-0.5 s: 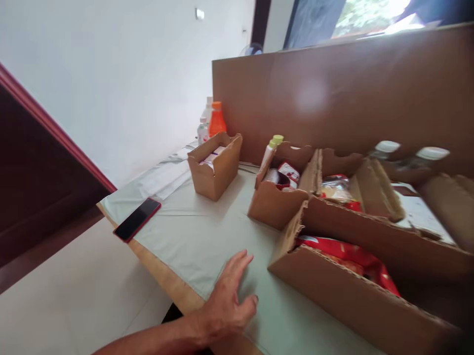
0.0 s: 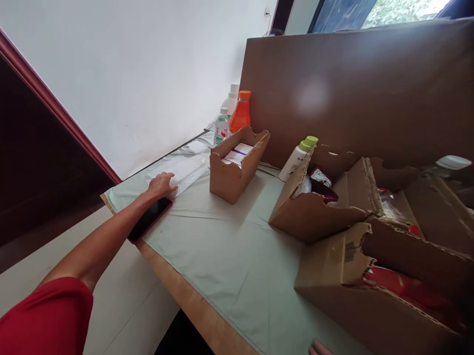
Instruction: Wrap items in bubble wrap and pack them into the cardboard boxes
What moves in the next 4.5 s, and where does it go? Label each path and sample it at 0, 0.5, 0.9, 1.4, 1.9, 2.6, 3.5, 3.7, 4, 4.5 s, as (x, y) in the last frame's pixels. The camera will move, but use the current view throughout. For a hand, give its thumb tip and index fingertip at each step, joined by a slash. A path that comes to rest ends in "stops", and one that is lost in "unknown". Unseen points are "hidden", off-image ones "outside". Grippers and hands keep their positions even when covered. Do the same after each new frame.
bubble wrap sheet: (178, 173) (176, 218) outside outside outside outside (300, 344) (288, 335) outside (266, 336)
left hand: (179, 183)/(176, 176) (186, 206)/(185, 211) outside (263, 301)/(272, 288) (256, 311)/(270, 292) (249, 269)/(258, 272) (236, 284)/(240, 272) (227, 271)/(224, 263) (234, 256)/(237, 253) outside

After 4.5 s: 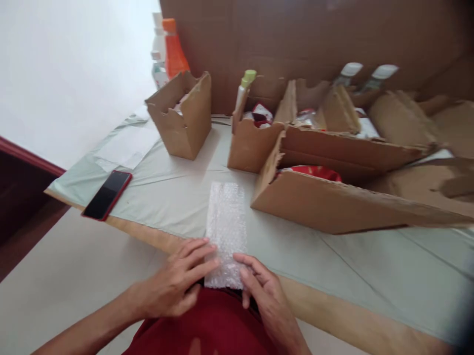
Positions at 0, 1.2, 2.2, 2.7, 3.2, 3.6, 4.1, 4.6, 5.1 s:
cardboard box with red snack bags: (341, 185) (341, 185) (341, 185) (341, 185) (341, 185) (341, 185) (352, 192) (349, 190) (284, 234)
bubble wrap sheet: (226, 235) (228, 222) (229, 235) (235, 237) (256, 272) (291, 286) (389, 186) (333, 223) (333, 223)
left hand: (196, 273)/(222, 258) (209, 238)/(218, 231) (218, 230)/(223, 221) (218, 244)/(220, 235) (241, 268)/(255, 262) (268, 268)/(285, 244) (290, 195)/(319, 196) (269, 204)/(263, 166) (227, 237)/(222, 230)
right hand: (242, 265)/(232, 259) (236, 240)/(229, 235) (233, 251)/(228, 238) (248, 243)/(244, 242) (258, 283)/(255, 252) (335, 288)/(327, 287) (364, 174)/(404, 189) outside (332, 266)/(331, 269)

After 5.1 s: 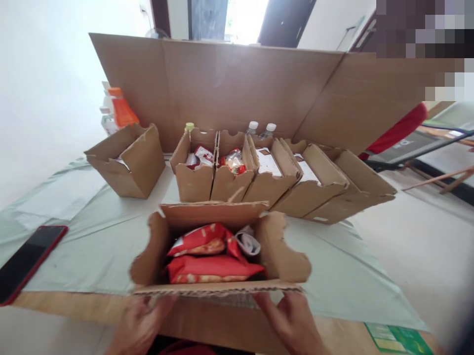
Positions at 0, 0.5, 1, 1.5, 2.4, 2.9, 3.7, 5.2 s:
cardboard box with red snack bags: (218, 254) (227, 239) (144, 241) (133, 223) (147, 190) (159, 164) (155, 162) (155, 162)
cardboard box with white and purple packs: (128, 161) (128, 161) (128, 161) (128, 161) (128, 161) (128, 161) (119, 158) (227, 202)
left hand: (170, 273)/(169, 266) (176, 273)/(163, 239) unknown
right hand: (252, 275)/(256, 277) (252, 267)/(255, 260) (183, 228)/(187, 210) (173, 199)/(180, 183) (186, 200)/(183, 197) (177, 208)/(176, 205) (118, 173)/(118, 151) unknown

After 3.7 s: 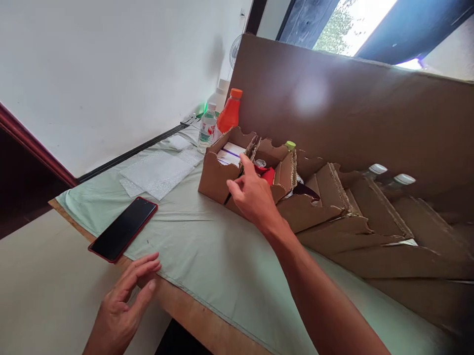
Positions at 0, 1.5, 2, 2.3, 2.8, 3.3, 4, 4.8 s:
cardboard box with white and purple packs: (226, 166) (370, 281) (359, 284) stops
bubble wrap sheet: (156, 173) (156, 173) (165, 171) (156, 191) outside outside outside (291, 354)
left hand: (152, 277)/(158, 264) (254, 250)/(257, 219) (172, 183)/(167, 176) (157, 189)/(155, 194) outside/(204, 295) (246, 292)/(252, 276) outside (254, 337)/(266, 337)

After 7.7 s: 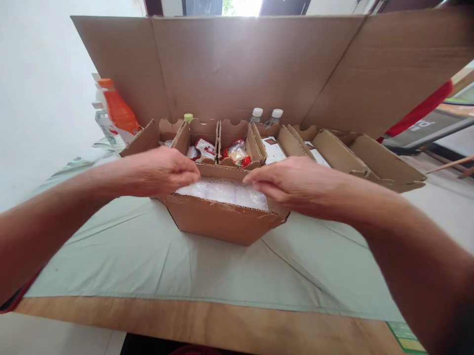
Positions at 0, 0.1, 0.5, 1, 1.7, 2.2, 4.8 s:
cardboard box with white and purple packs: (224, 209) (224, 209) (224, 209) (179, 231) (45, 256) (73, 207) (189, 172)
small bubble wrap piece: (84, 154) (84, 154) (84, 154) (84, 154) (84, 154) (84, 154) (342, 201)

